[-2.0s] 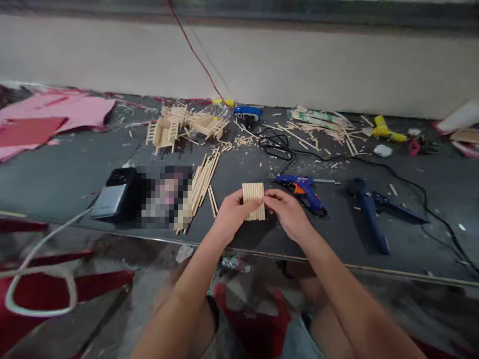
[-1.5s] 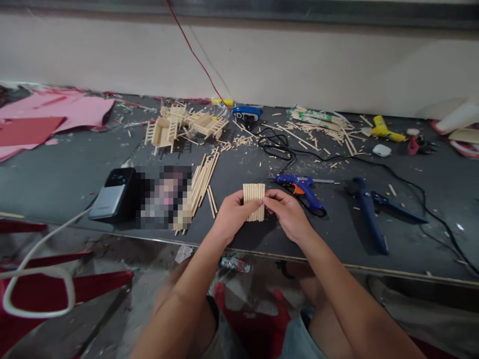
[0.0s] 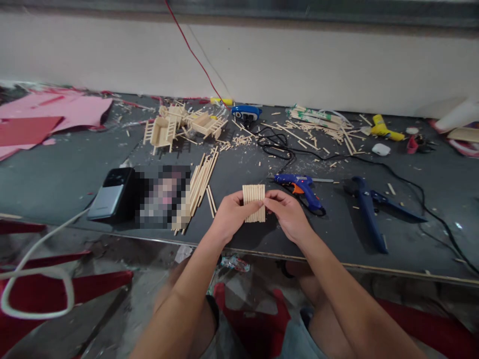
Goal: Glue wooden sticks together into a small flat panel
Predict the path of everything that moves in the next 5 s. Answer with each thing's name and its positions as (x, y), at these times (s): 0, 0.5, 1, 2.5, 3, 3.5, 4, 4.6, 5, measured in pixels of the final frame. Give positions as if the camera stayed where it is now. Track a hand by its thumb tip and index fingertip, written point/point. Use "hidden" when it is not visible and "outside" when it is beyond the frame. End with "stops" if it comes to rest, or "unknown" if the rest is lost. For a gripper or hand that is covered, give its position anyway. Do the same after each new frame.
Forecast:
flat panel of wooden sticks: (254, 202) (254, 202) (249, 199) (245, 194) (247, 195) (246, 196) (247, 197) (239, 192) (226, 185)
blue hot glue gun with orange trigger: (301, 184) (301, 184) (301, 184) (311, 177) (302, 187) (297, 193) (298, 193) (294, 197) (290, 204)
left hand: (264, 201)/(264, 196) (264, 201)/(264, 195) (258, 199)/(257, 193) (253, 193)/(253, 187) (257, 196)/(255, 190) (256, 195)/(255, 190) (257, 195)/(257, 190) (247, 191)/(246, 186) (234, 183)/(233, 177)
right hand: (264, 200)/(264, 200) (263, 199)/(264, 200) (286, 188)/(287, 188) (298, 195)/(295, 186) (291, 199)/(290, 193) (282, 205)/(290, 208) (282, 206)/(291, 208) (281, 210)/(287, 212) (276, 218)/(284, 219)

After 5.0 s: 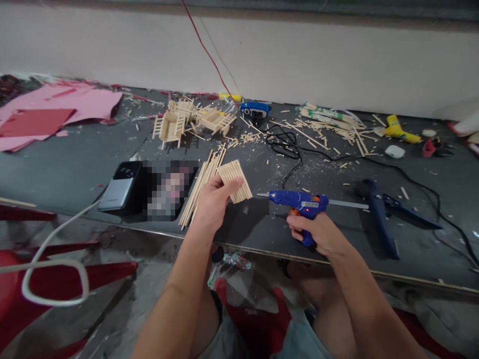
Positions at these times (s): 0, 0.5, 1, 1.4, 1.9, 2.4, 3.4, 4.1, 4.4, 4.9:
flat panel of wooden sticks: (235, 182) (239, 183) (239, 182) (229, 179) (200, 172) (186, 173) (203, 185) (250, 193) (259, 197) (262, 196)
blue hot glue gun with orange trigger: (301, 203) (301, 203) (299, 204) (297, 202) (310, 180) stops
short wooden stick: (218, 193) (218, 193) (218, 193) (218, 193) (218, 193) (218, 193) (250, 203) (282, 199) (282, 192) (279, 193)
left hand: (244, 180)/(242, 174) (247, 181)/(246, 175) (248, 182)/(246, 176) (237, 177)/(234, 171) (206, 167)/(203, 164) (194, 168)/(191, 167) (211, 182)/(210, 176) (258, 190)/(257, 186) (269, 194)/(267, 190) (272, 197)/(270, 190)
right hand: (285, 217)/(293, 219) (284, 217)/(293, 219) (284, 217)/(294, 220) (284, 215)/(291, 219) (314, 185)/(312, 185) (239, 213)/(234, 205) (265, 208)/(258, 205) (288, 207)/(281, 205) (284, 202)/(279, 195) (283, 203)/(278, 195)

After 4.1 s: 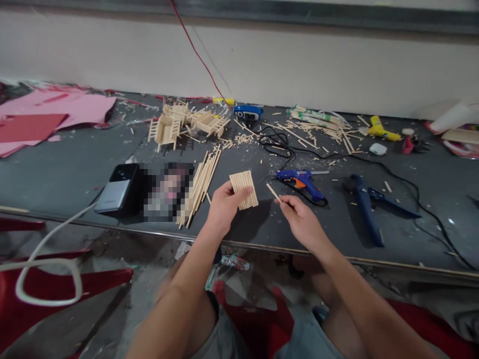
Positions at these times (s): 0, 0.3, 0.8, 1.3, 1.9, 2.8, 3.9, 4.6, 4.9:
flat panel of wooden sticks: (244, 190) (253, 193) (256, 193) (257, 194) (257, 194) (260, 196) (266, 201) stops
short wooden stick: (275, 194) (273, 188) (271, 189) (270, 189) (269, 192) (271, 194) (279, 201) stops
left hand: (252, 187)/(250, 183) (262, 190)/(260, 187) (265, 193)/(263, 187) (266, 194)/(264, 188) (267, 192)/(264, 189) (269, 194)/(265, 192) (274, 203)/(273, 199) stops
right hand: (281, 203)/(274, 201) (276, 198)/(272, 192) (276, 199)/(271, 192) (273, 200)/(269, 196) (270, 201)/(268, 200) (272, 199)/(272, 205) (276, 202)/(276, 201) (279, 202)/(276, 198) (281, 203)/(279, 200)

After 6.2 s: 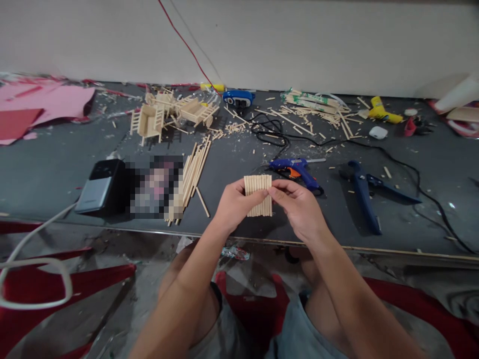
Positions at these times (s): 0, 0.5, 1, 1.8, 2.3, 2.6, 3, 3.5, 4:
right hand: (270, 189)/(270, 185) (267, 191)/(266, 185) (268, 194)/(268, 188) (266, 199)/(267, 196) (266, 203)/(267, 201) (264, 203)/(267, 202) (267, 199)/(267, 200) (267, 196)/(266, 196) (270, 195)/(268, 191)

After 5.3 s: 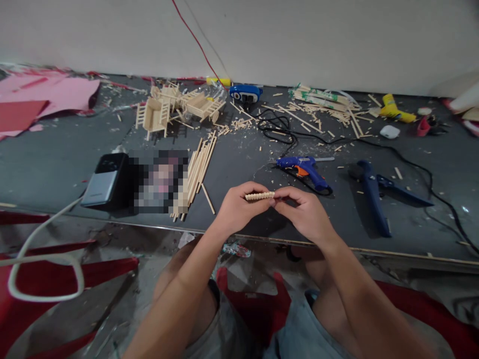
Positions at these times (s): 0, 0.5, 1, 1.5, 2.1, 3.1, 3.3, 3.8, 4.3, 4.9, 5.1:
flat panel of wooden sticks: (260, 196) (262, 196) (263, 197) (262, 197) (261, 195) (261, 195) (258, 191) (249, 182) (248, 180) (244, 178) (250, 180)
short wooden stick: (273, 194) (276, 195) (276, 195) (274, 196) (274, 194) (273, 194) (271, 190) (261, 178) (259, 175) (255, 171) (261, 174)
left hand: (274, 201)/(269, 197) (276, 202)/(270, 198) (274, 203)/(270, 198) (272, 199)/(269, 192) (272, 191)/(273, 189) (272, 191)/(274, 188) (269, 187)/(268, 186) (258, 179)/(258, 176) (256, 176)/(253, 174) (251, 172)/(250, 170) (258, 175)/(256, 174)
right hand: (274, 201)/(269, 198) (275, 202)/(271, 199) (275, 202)/(271, 199) (273, 198)/(272, 195) (272, 193)/(271, 191) (271, 191)/(270, 191) (272, 190)/(270, 191) (266, 196)/(267, 194) (268, 197)/(269, 190) (274, 190)/(271, 193) (272, 190)/(268, 190)

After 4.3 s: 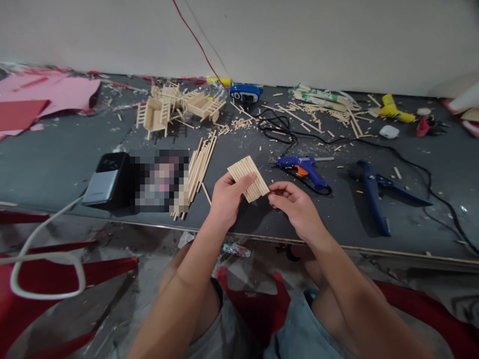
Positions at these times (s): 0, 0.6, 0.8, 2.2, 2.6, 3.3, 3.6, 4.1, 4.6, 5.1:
left hand: (256, 175)/(253, 173) (251, 172)/(250, 170) (258, 174)/(256, 174) (268, 182)/(266, 180) (269, 182)/(266, 179) (263, 175)/(260, 175) (262, 175)/(259, 174) (259, 172)/(256, 173) (260, 172)/(257, 172) (254, 169)/(252, 169)

